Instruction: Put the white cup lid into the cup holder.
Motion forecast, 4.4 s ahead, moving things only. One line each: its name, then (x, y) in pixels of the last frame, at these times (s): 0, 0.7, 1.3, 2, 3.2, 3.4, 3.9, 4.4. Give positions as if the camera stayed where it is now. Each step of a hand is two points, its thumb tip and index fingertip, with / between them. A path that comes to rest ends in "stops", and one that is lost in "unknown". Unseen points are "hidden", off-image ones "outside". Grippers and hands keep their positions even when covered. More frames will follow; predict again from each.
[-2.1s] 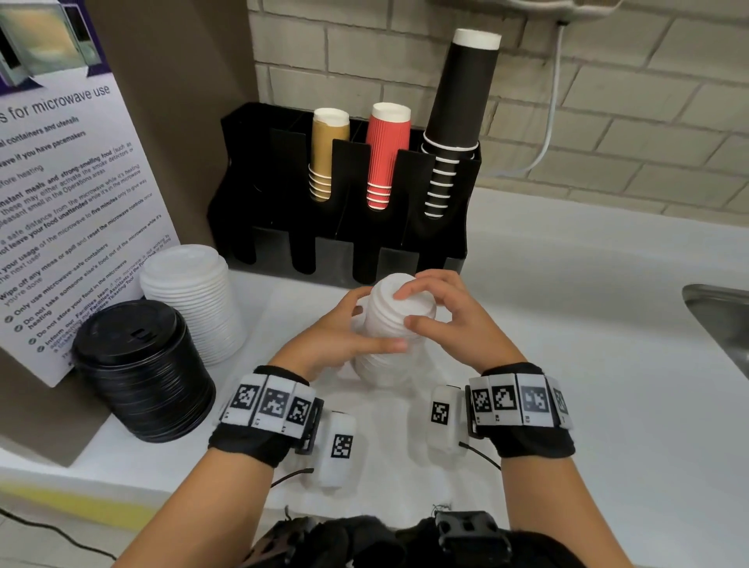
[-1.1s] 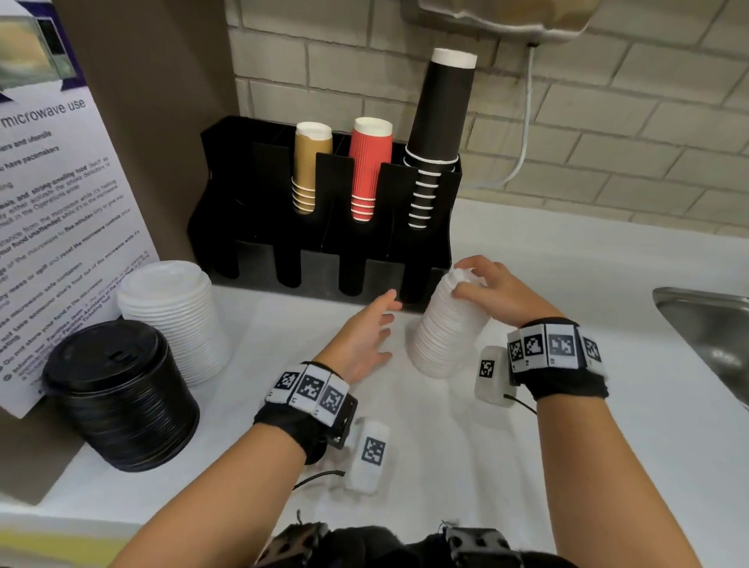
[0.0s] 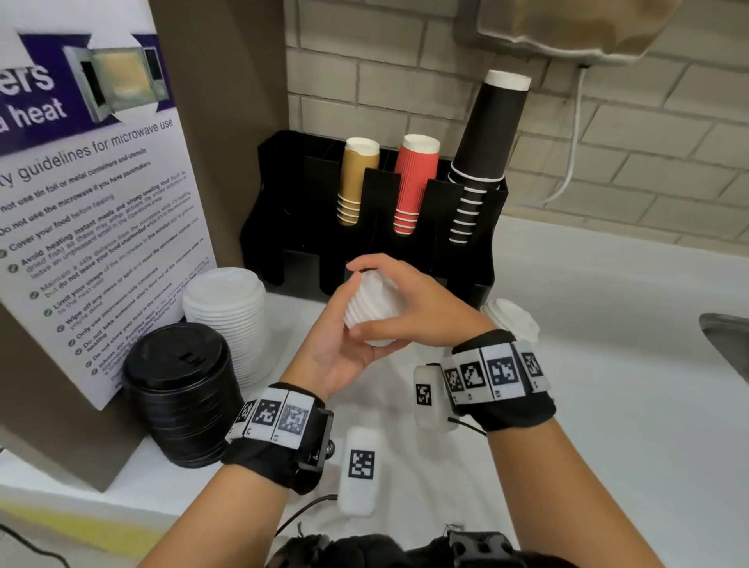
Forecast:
small bunch of white lids: (372, 307) (337, 318) (326, 292) (323, 265) (332, 280) stops
small bunch of white lids: hidden hidden hidden hidden (505, 314) (504, 317) (441, 288) (376, 321)
left hand: (363, 274)/(390, 275) (319, 276)/(360, 286) (302, 274)/(346, 284) (324, 314)/(338, 317) (351, 311)/(367, 317) (356, 310)/(371, 317) (383, 298)/(392, 283) (363, 300)/(376, 284)
right hand: (354, 328)/(348, 267) (329, 347)/(315, 284) (326, 327)/(312, 272) (333, 283)/(331, 244) (481, 324)/(511, 292) (479, 330)/(505, 298) (423, 311)/(441, 251) (372, 336)/(365, 284)

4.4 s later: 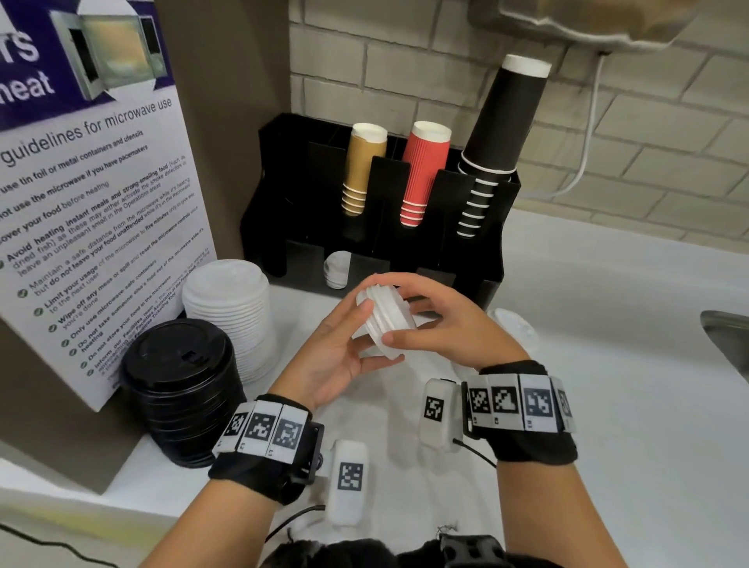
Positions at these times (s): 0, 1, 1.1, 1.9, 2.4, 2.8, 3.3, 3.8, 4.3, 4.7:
small bunch of white lids: (386, 319) (339, 198) (332, 218) (340, 259) stops
small bunch of white lids: hidden hidden hidden hidden hidden (507, 324) (442, 300) (412, 309) (403, 303) (352, 207)
left hand: (373, 297)/(385, 280) (343, 300)/(354, 298) (345, 304)/(355, 302) (344, 307)/(355, 304) (366, 304)/(376, 306) (375, 307)/(385, 308) (407, 298)/(413, 274) (395, 304)/(397, 280) (383, 295)/(391, 274) (348, 294)/(360, 294)
right hand: (383, 336)/(375, 280) (336, 225)/(351, 176) (336, 243)/(345, 194) (332, 251)/(343, 216) (480, 315)/(503, 287) (480, 340)/(499, 302) (417, 324)/(425, 265) (394, 338)/(399, 275) (392, 334)/(394, 274) (344, 234)/(346, 191)

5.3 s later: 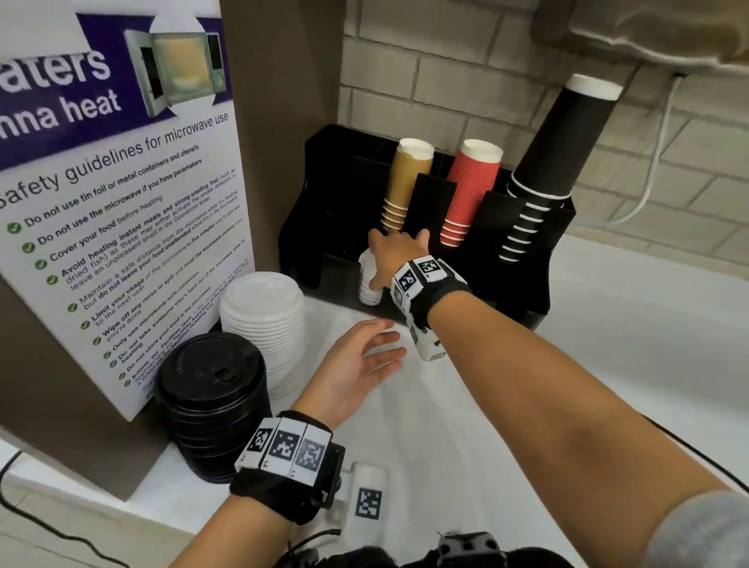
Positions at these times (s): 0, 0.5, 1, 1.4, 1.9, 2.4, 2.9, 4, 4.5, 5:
small bunch of white lids: hidden hidden hidden (536, 369) (446, 341) (435, 355) (435, 356) (418, 308) (376, 250) (368, 259)
left hand: (382, 321)/(394, 322) (389, 323)/(400, 323) (397, 330)/(410, 331) (401, 337)/(414, 337) (436, 332)/(443, 317) (442, 364)/(430, 321) (451, 361)/(436, 323) (397, 312)/(401, 296) (375, 315)/(392, 326) (376, 315)/(394, 326)
right hand: (373, 287)/(377, 246) (375, 296)/(386, 247) (518, 364)/(541, 334) (511, 384)/(542, 342) (422, 367)/(438, 303) (420, 388)/(428, 315) (423, 389)/(428, 313) (403, 343)/(413, 274) (373, 276)/(373, 228) (372, 283)/(374, 243)

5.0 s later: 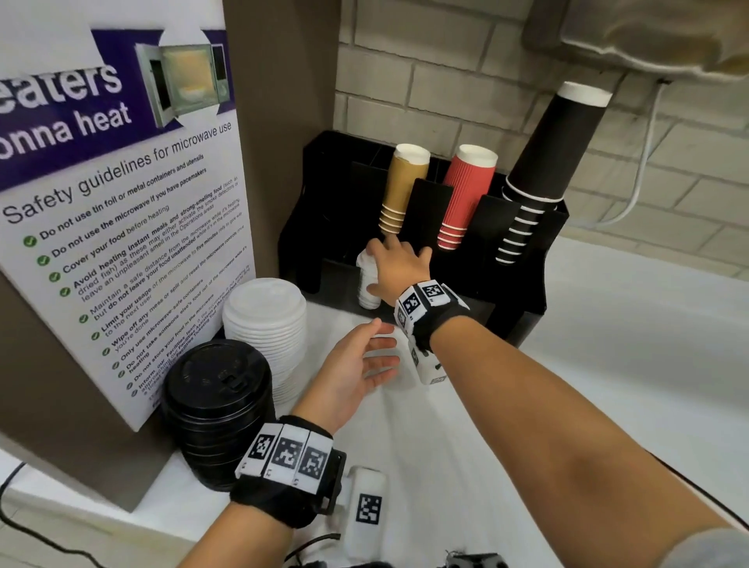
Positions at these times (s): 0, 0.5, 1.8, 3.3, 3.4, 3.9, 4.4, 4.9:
small bunch of white lids: hidden hidden (461, 343) (374, 247) (371, 249) (379, 228) (374, 217) (371, 254)
left hand: (377, 319)/(396, 330) (381, 324)/(393, 327) (467, 373)/(448, 306) (388, 340)/(391, 331) (385, 338)/(389, 330) (388, 339)/(392, 331) (390, 339)/(394, 330) (383, 340)/(388, 331)
right hand: (371, 287)/(372, 247) (512, 338)/(522, 324) (442, 352)/(450, 304) (378, 268)/(377, 229) (375, 271)/(375, 232) (365, 241)/(382, 211) (358, 227)/(372, 198) (370, 284)/(370, 229)

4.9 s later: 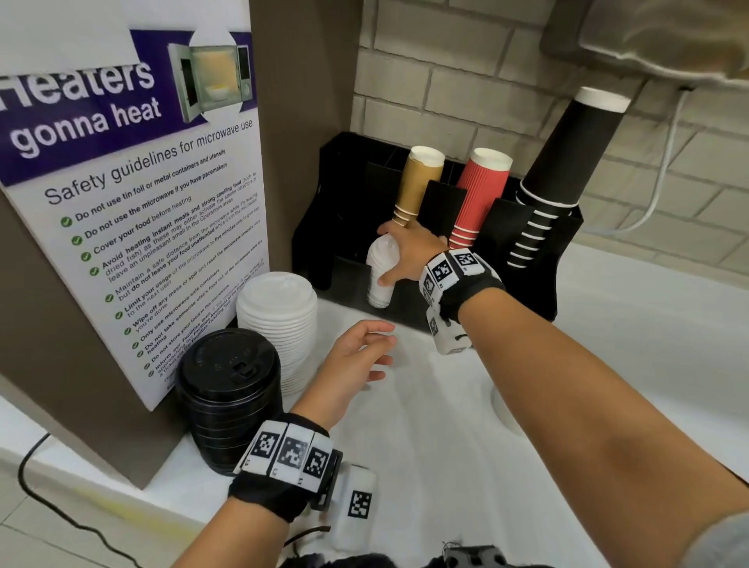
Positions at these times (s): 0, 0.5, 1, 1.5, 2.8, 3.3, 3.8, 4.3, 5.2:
small bunch of white lids: hidden hidden hidden (520, 392) (458, 350) (448, 340) (448, 336) (408, 229) (393, 241)
left hand: (390, 337)/(396, 329) (391, 336)/(396, 328) (393, 329)/(398, 322) (414, 341)/(421, 334) (473, 393)/(452, 311) (454, 374)/(439, 303) (463, 384)/(444, 297) (410, 330)/(409, 310) (397, 337)/(401, 321)
right hand: (380, 282)/(382, 229) (380, 264)/(378, 235) (497, 264)/(502, 255) (501, 417)/(518, 367) (438, 372)/(447, 324) (440, 359)/(441, 312) (433, 361)/(441, 310) (394, 253)/(409, 208) (394, 250)/(407, 215)

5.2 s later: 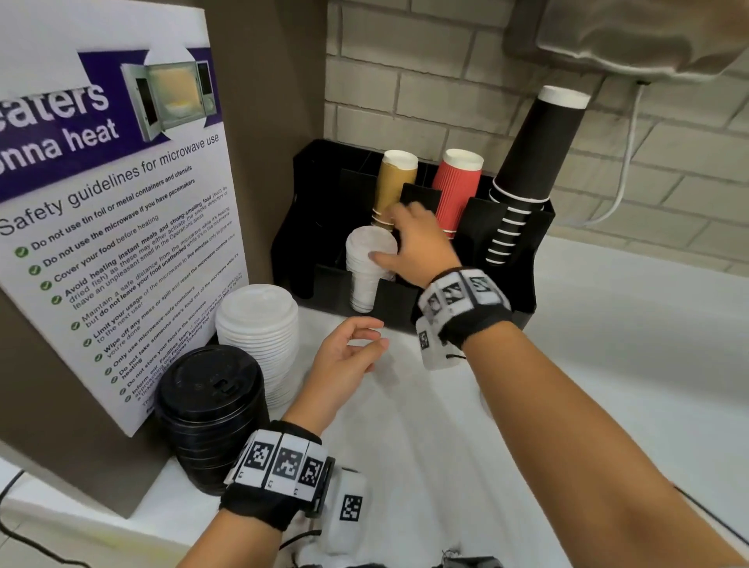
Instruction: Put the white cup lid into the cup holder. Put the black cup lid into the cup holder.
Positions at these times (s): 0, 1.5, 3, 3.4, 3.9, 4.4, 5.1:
stack of small white lids: hidden (483, 402) (443, 359) (422, 322) (366, 231) (358, 240) (368, 252)
left hand: (381, 341)/(383, 324) (418, 362)/(416, 337) (446, 393)/(426, 308) (425, 366)/(394, 289) (408, 358)/(405, 338) (414, 359)/(413, 339) (391, 344)/(383, 331)
right hand: (373, 254)/(383, 219) (482, 432)/(478, 385) (430, 380)/(434, 316) (409, 334)/(416, 281) (369, 255)/(365, 212) (371, 264)/(358, 219) (352, 354)/(346, 346)

